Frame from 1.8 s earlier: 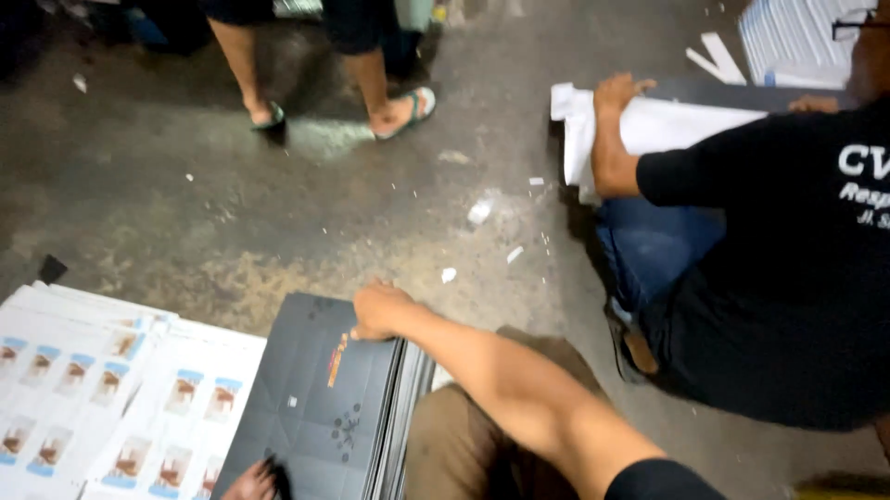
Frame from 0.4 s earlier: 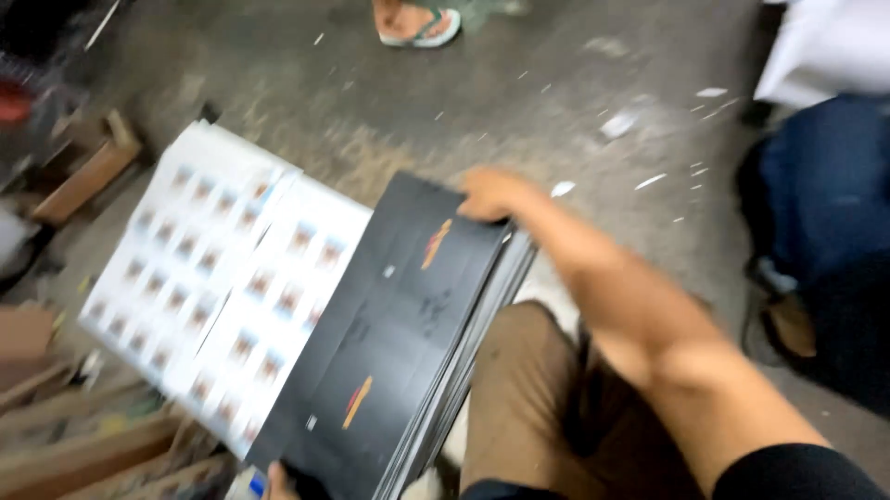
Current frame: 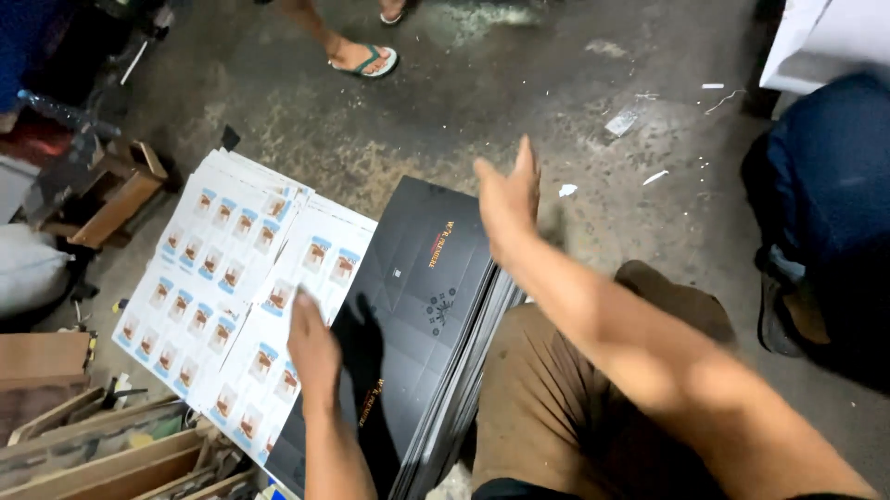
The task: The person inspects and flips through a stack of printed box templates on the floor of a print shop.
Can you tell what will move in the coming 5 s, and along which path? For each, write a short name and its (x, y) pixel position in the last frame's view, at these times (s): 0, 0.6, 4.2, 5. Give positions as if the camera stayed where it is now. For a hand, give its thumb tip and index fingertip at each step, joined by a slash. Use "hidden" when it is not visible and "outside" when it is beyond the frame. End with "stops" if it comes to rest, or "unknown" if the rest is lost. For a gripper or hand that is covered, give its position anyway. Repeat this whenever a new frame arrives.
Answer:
bundle of black printed box templates: (403, 340) (415, 341) (419, 273) (414, 278)
left hand: (303, 298)/(301, 292) (362, 203)/(373, 229) unknown
right hand: (477, 161)/(524, 134) (450, 299)/(483, 271) (501, 244)/(502, 231) (491, 243)/(500, 220)

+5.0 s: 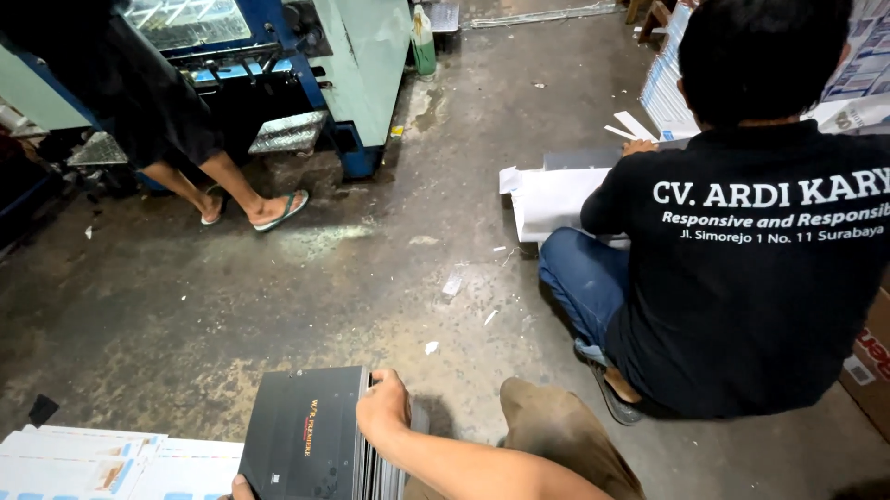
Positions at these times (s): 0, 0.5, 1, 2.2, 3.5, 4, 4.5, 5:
bundle of black printed box templates: (306, 458) (312, 499) outside outside outside outside outside outside
thin paper offcut strip: hidden hidden (377, 374) (398, 333) hidden hidden hidden hidden
right hand: (374, 398)/(376, 376) (378, 384)/(368, 375) (383, 373)/(371, 365) (433, 263)/(425, 254) (337, 397)/(350, 369) (335, 402)/(352, 377) (329, 383)/(347, 365) (335, 388)/(355, 356)

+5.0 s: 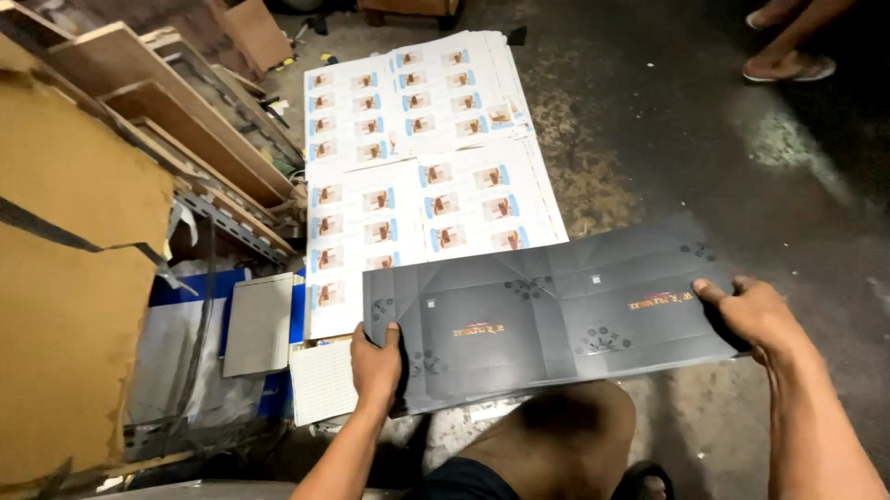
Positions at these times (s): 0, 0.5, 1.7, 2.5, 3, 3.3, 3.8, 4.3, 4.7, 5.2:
bundle of black printed box templates: (549, 312) (554, 337) (597, 279) (589, 294) (592, 288) (585, 290) (593, 275) (601, 274) (597, 294) (630, 308)
left hand: (396, 324)/(362, 323) (383, 313)/(345, 310) (392, 280)/(369, 266) (313, 289)/(348, 266) (295, 286)/(298, 272) (295, 285)/(287, 269) (565, 275)/(524, 231) (570, 279)/(551, 243) (608, 317)/(575, 275) (611, 328)/(578, 292)
right hand: (708, 286)/(744, 290) (709, 285)/(693, 313) outside/(831, 299) outside/(864, 306) outside/(872, 292) outside/(818, 298) outside/(810, 300) outside/(805, 299) outside/(820, 294) (798, 365)/(833, 304)

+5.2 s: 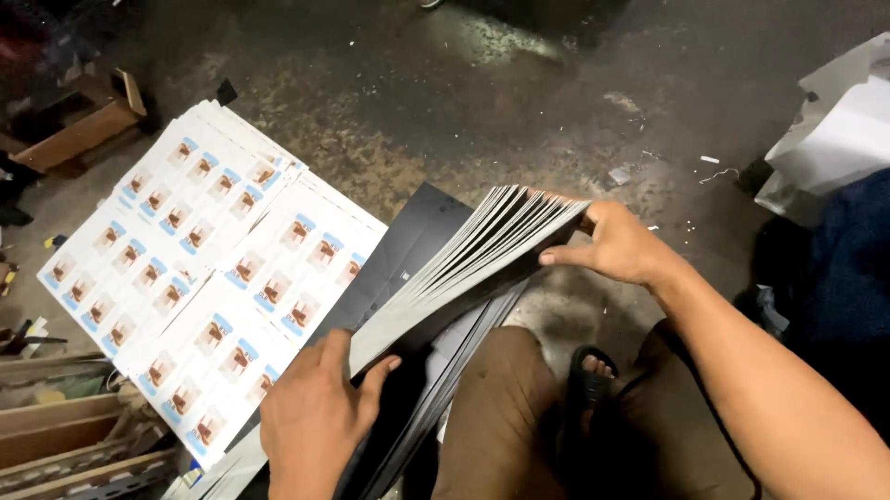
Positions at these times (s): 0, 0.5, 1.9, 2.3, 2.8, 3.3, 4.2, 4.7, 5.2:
bundle of black printed box templates: (396, 326) (403, 309) (412, 321) stops
left hand: (394, 358)/(344, 353) (400, 350)/(365, 300) (397, 360)/(373, 323) stops
right hand: (545, 258)/(533, 190) (539, 239)/(536, 166) (562, 249)/(581, 199) (574, 253)/(592, 205) (576, 254)/(592, 207) (574, 252)/(589, 207) (562, 271)/(580, 197) (565, 271)/(585, 198) (563, 272)/(585, 204)

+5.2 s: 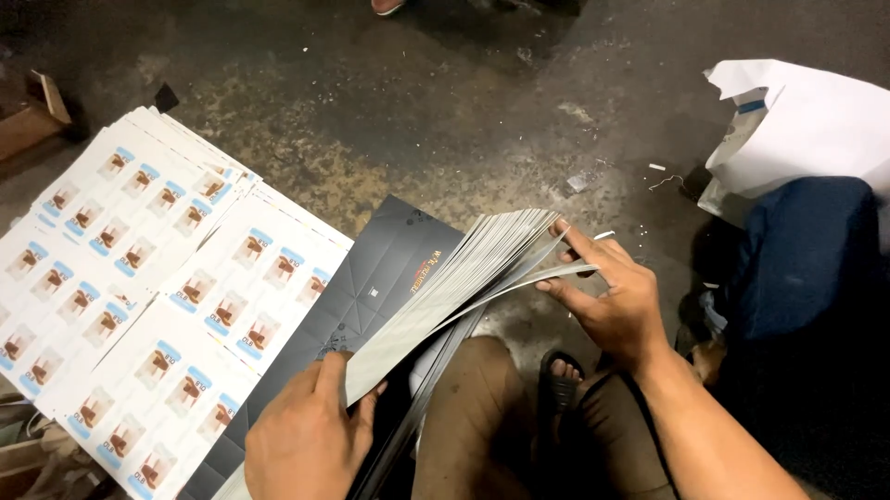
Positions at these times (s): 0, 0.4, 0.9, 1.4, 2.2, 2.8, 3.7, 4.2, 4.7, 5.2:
bundle of black printed box templates: (389, 350) (387, 353) (386, 353) (373, 359) (310, 387) (308, 370) (377, 312) (399, 302) (406, 293) (415, 300)
left hand: (371, 391)/(344, 357) (372, 390)/(343, 358) (371, 387)/(342, 358) (368, 385)/(339, 368) (353, 368)/(308, 354) (359, 350)/(304, 344) (376, 318)/(330, 299) (390, 319)/(349, 288) (397, 325)/(359, 291) (402, 327)/(374, 289)
right hand: (541, 289)/(560, 222) (606, 253)/(578, 252) (534, 279)/(544, 169) (515, 266)/(503, 196) (482, 293)/(481, 228) (465, 262)/(458, 221) (465, 270)/(489, 237) (480, 281)/(490, 222) (524, 263)/(548, 161) (525, 264)/(548, 179)

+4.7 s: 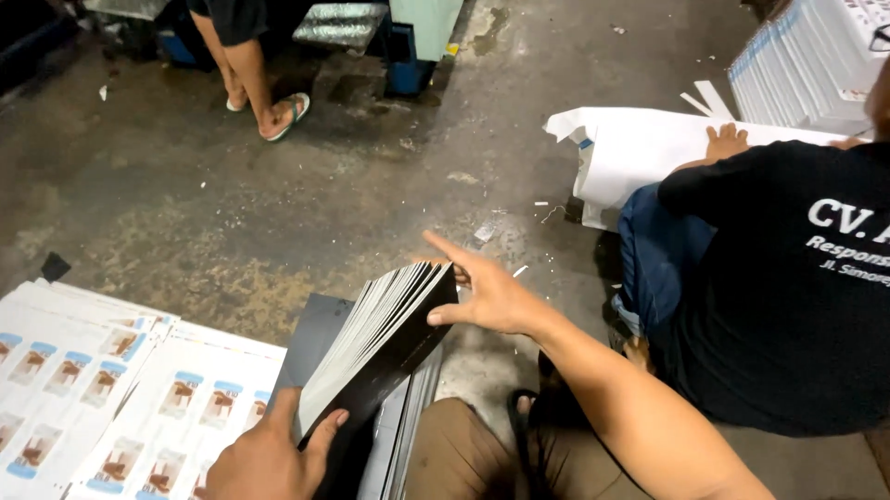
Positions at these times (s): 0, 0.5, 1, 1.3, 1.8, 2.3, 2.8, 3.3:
bundle of black printed box templates: (341, 382) (351, 386) (343, 402) (343, 410) (345, 404) stops
left hand: (341, 416)/(297, 397) (347, 417)/(312, 390) (355, 418)/(313, 408) (356, 420)/(318, 411) (356, 420)/(315, 412) (354, 417)/(310, 401) stops
right hand: (433, 320)/(427, 234) (438, 321)/(434, 246) (441, 326)/(440, 246) (442, 330)/(452, 251) (444, 329)/(458, 253) (458, 335)/(464, 265) (466, 341)/(470, 273) (465, 340)/(467, 274)

